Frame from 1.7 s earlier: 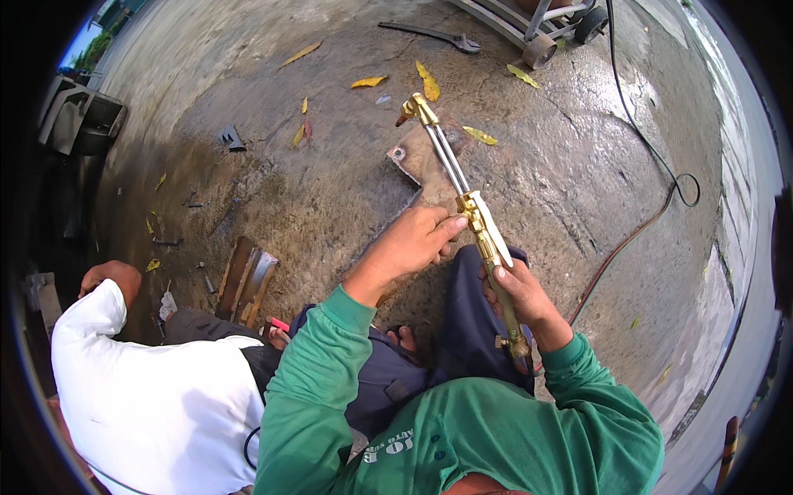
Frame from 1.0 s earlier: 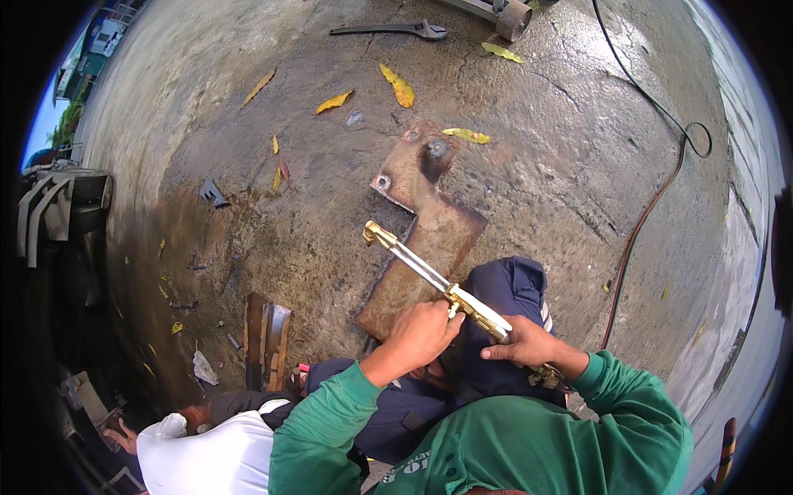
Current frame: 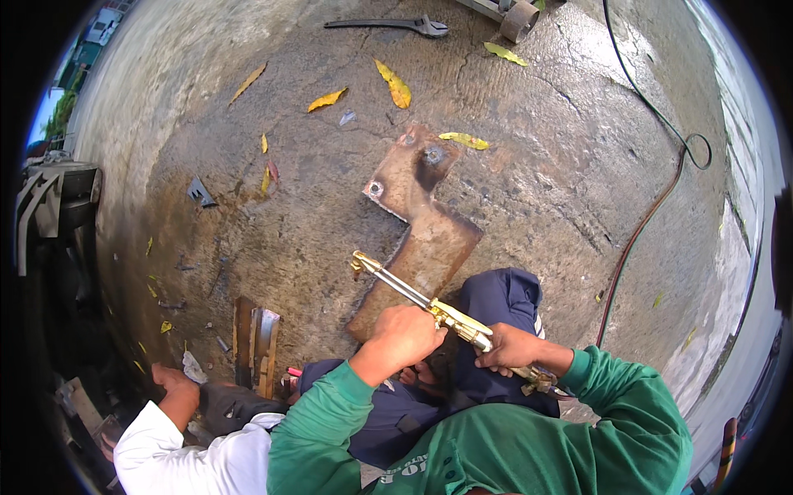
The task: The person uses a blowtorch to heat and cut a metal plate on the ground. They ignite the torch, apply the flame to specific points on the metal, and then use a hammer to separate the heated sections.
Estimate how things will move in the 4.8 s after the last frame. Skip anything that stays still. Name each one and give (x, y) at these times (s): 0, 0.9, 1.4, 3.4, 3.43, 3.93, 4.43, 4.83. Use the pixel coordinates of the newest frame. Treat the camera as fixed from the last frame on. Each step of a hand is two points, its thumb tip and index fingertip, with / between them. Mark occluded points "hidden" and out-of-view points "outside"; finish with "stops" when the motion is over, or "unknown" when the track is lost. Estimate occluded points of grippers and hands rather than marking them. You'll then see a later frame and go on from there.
brass cutting torch: (439, 311) (447, 319) (448, 327) (452, 254) (458, 247) (457, 38) (433, 40) (436, 49)
left hand: (445, 332)/(421, 333) (450, 321)/(449, 315) (448, 321)/(447, 316) (455, 275)/(430, 272) (462, 266)/(437, 261) (323, 333)/(302, 324) (332, 411)/(302, 398) (323, 401)/(316, 387)
right hand: (477, 364)/(485, 360) (490, 354)/(498, 345) (491, 354)/(494, 344) (508, 363)/(522, 336) (513, 355)/(523, 331) (497, 114)/(496, 115) (472, 89)/(480, 84) (525, 143)/(547, 122)

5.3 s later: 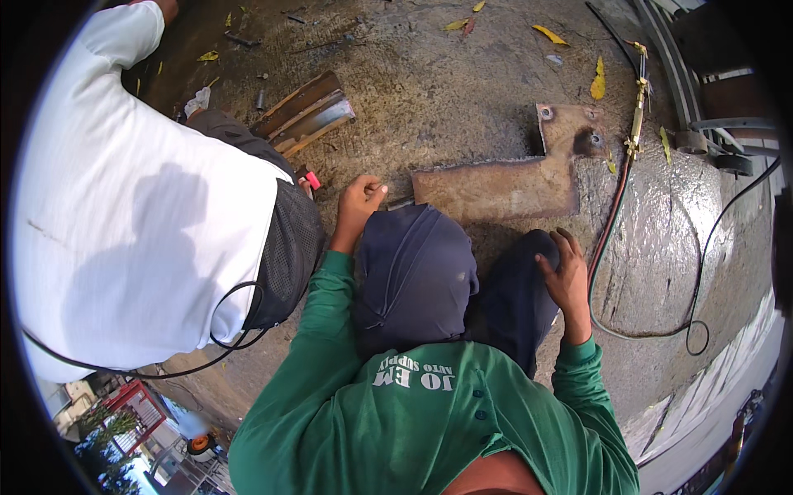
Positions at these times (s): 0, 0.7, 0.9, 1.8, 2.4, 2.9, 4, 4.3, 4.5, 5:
rusty notched metal plate: (535, 186) (535, 186) (535, 186) (535, 186) (540, 184) (509, 168) stops
left hand: (384, 189)/(377, 183) (331, 190)/(311, 177) (329, 186)/(312, 173) (437, 177)/(431, 159) (478, 169)/(460, 166) (444, 139)/(418, 144) (389, 85)/(382, 85) (285, 76)/(273, 72) (273, 81)/(261, 75) (265, 78)/(260, 76)
right hand: (538, 260)/(550, 235) (437, 268)/(441, 266) (432, 270)/(435, 268) (438, 256)/(444, 255) (496, 216)/(490, 216) (449, 227)/(457, 215) (461, 244)/(460, 246) (464, 258)/(462, 258) (472, 269)/(470, 263) (457, 265)/(457, 257)

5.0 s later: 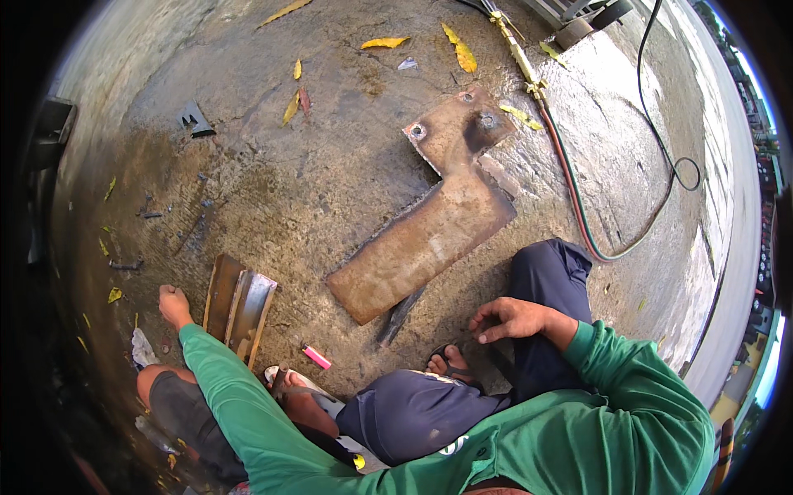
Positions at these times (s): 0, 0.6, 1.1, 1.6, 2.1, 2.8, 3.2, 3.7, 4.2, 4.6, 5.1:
small metal bolt: (167, 290) (468, 112) (493, 112) (396, 143) (293, 190) (331, 354) (451, 484) hidden hidden hidden hidden
left hand: (176, 287)/(170, 288) (455, 126)/(448, 112) (478, 121)/(477, 108) (479, 120)/(479, 109) (304, 188)/(291, 186) (344, 348)/(344, 334) (441, 470)/(430, 455) (256, 420)/(208, 410) (194, 365)/(167, 387) (198, 366)/(169, 385) (394, 468)/(386, 430)
right hand: (480, 341)/(472, 329) (457, 354)/(444, 341) (458, 361)/(442, 349) (463, 350)/(443, 340) (467, 340)/(457, 331) (486, 306)/(484, 299) (530, 294)/(513, 280) (539, 300)/(529, 285) (549, 298)/(543, 281) (541, 299)/(537, 279) (553, 278)/(543, 248)

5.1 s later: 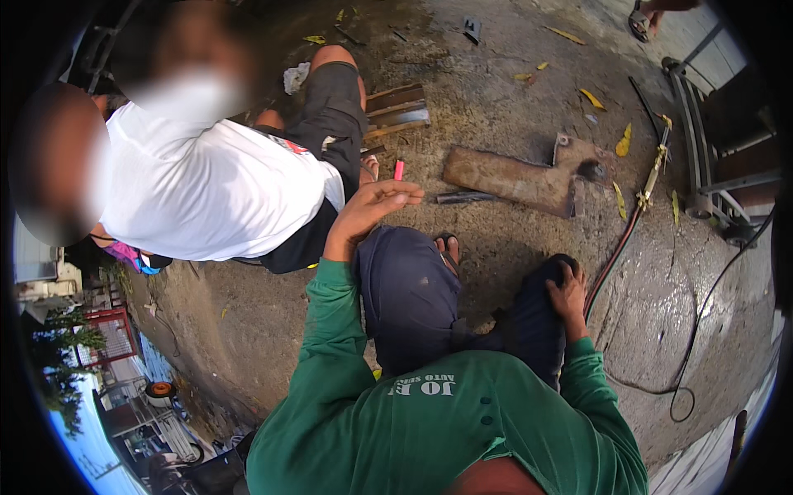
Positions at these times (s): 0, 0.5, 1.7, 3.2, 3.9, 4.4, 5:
left hand: (404, 192)/(418, 186) (343, 241)/(378, 237) (405, 244)/(393, 214) (400, 247)/(391, 220) (413, 235)/(404, 209) (417, 238)/(406, 213) (482, 195)/(486, 161)

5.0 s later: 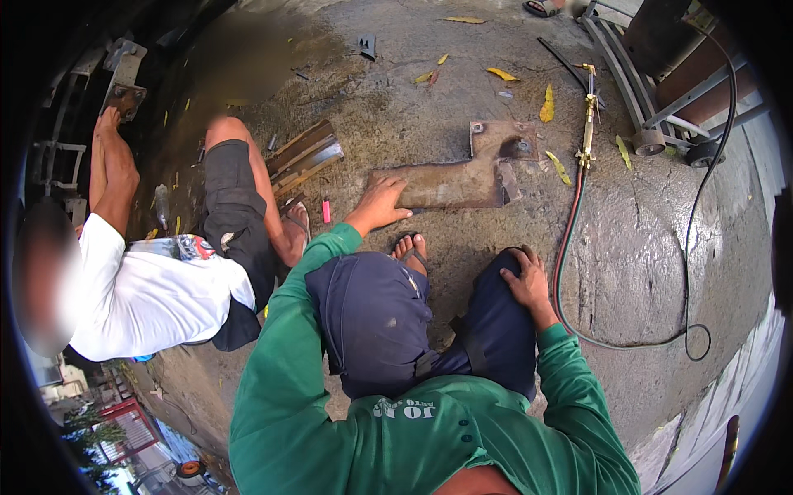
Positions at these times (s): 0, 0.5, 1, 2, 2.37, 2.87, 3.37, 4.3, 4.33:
rusty notched metal plate: (468, 182) (471, 183) (447, 102) (480, 178) (504, 193) (504, 194) (500, 193) (492, 183) (490, 182)
left hand: (407, 215)/(403, 180) (439, 208)/(445, 193) (435, 108)/(425, 103) (472, 197)/(476, 192) (497, 223)/(500, 228) (492, 210)/(498, 218) (491, 206)/(497, 216) stops
right hand: (504, 275)/(512, 252) (514, 278)/(523, 259) (512, 277)/(521, 257) (550, 235)/(551, 231) (586, 241)/(588, 242) (585, 241)/(588, 243) (585, 222)/(592, 223) (592, 153)/(606, 152) (591, 152)/(605, 151)

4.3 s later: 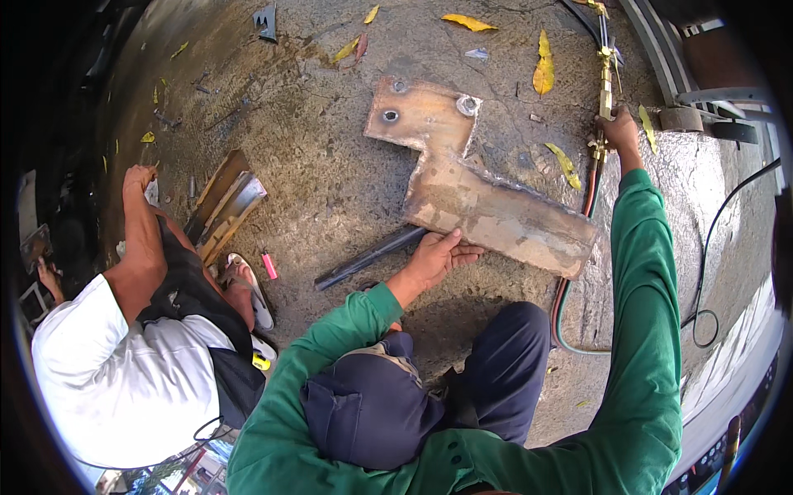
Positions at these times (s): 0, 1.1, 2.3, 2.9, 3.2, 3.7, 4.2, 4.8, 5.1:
brass cutting torch: (606, 68) (661, 346) (567, 370) (573, 360) (580, 368) (571, 372) (558, 375) (565, 368) (572, 362)
rusty notched metal plate: (461, 196) (468, 186) (468, 184) (461, 185) (464, 187) (463, 186) (461, 187) (459, 182) (461, 179)
left hand: (458, 228)/(469, 236) (463, 217)/(478, 220) (450, 212)/(460, 221) (410, 182)/(411, 185) (407, 184)/(409, 186) (410, 187)/(413, 187) (416, 184)/(421, 183) (492, 248)/(501, 251) (506, 235)/(514, 235)
right hand: (600, 118)/(617, 113) (617, 356)/(620, 361) (533, 376)/(542, 382) (538, 372)/(545, 376) (541, 374)/(550, 377) (536, 375)/(547, 379) (535, 376)/(542, 383) (540, 374)/(548, 378) (544, 375)/(552, 375)

